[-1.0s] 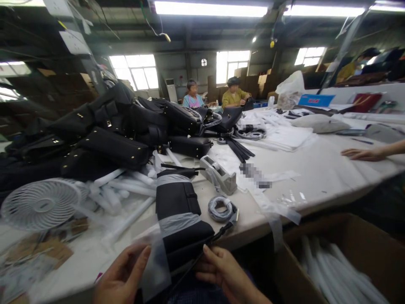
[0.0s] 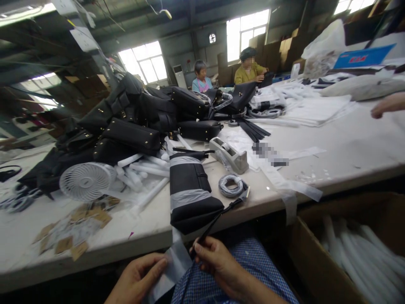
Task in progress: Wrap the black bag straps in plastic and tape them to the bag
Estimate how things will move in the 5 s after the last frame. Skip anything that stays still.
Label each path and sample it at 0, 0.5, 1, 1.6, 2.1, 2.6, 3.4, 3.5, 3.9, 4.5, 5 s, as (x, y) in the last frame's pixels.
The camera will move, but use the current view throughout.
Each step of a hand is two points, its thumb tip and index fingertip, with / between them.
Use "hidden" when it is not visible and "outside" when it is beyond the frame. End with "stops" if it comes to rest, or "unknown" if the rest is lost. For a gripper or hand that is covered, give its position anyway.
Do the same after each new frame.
translucent plastic wrapping sheet: (178, 275) (166, 282) (170, 279) (173, 287) (173, 286) (175, 282) (178, 279) (180, 277) (189, 263) (210, 244) (208, 241)
right hand: (195, 246)/(192, 247) (198, 248)/(195, 248) (198, 248)/(195, 249) (197, 247)/(194, 249) (197, 246)/(195, 248) (197, 245)/(195, 247) (197, 244)/(195, 248) (197, 244)/(195, 248) (209, 236)/(201, 242) (217, 238)/(208, 232) (221, 223)/(214, 223)

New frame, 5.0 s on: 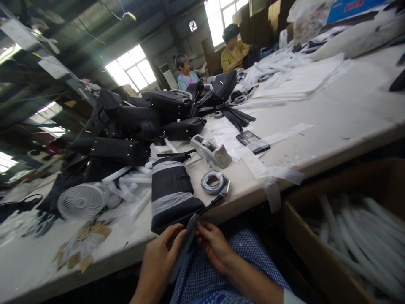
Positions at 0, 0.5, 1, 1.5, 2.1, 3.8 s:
translucent plastic wrapping sheet: (186, 243) (190, 226) (194, 222) (193, 221) (191, 222) (178, 249)
left hand: (184, 231)/(183, 227) (189, 222)/(190, 218) (193, 220)/(194, 218) (191, 227)/(191, 216) (189, 221)/(192, 217) (165, 261)/(171, 250)

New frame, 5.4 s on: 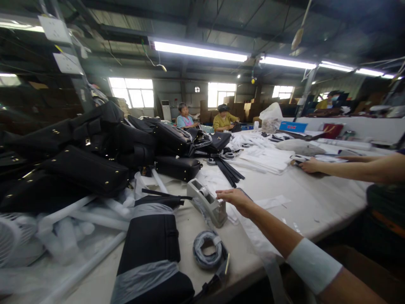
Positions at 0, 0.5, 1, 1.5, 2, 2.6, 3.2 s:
right hand: (216, 196)/(216, 200) (223, 207)/(225, 212) outside outside outside outside outside

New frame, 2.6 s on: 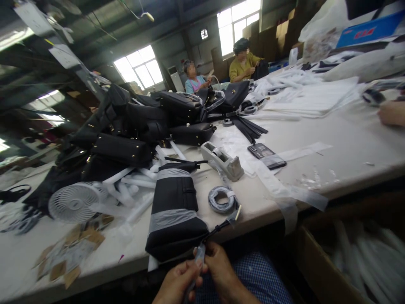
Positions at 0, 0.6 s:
right hand: (192, 252)/(194, 254) (207, 253)/(204, 258)

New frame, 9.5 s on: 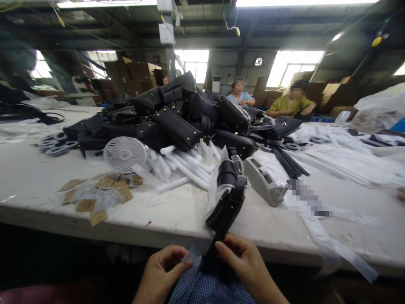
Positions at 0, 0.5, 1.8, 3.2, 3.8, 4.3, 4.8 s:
translucent plastic wrapping sheet: (192, 263) (201, 279) (221, 238) (224, 218) (220, 222) (212, 242) (216, 235)
left hand: (191, 261)/(188, 260) (198, 267)/(198, 260) (225, 210)/(215, 199) (219, 232)/(227, 220) (209, 242)/(222, 232) unknown
right hand: (215, 243)/(216, 255) (215, 241)/(214, 253) (231, 220)/(224, 217) (226, 213)/(222, 226) (224, 213)/(223, 232) stops

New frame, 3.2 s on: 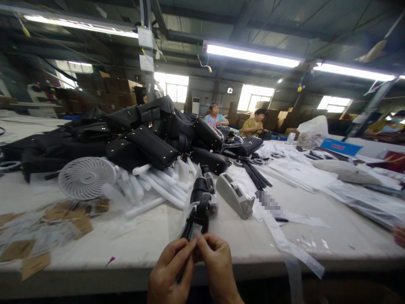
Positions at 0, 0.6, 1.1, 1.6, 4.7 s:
translucent plastic wrapping sheet: (194, 239) (191, 243) (180, 269) (185, 259) (186, 241)
left hand: (189, 255)/(196, 240) (179, 270)/(192, 255) unknown

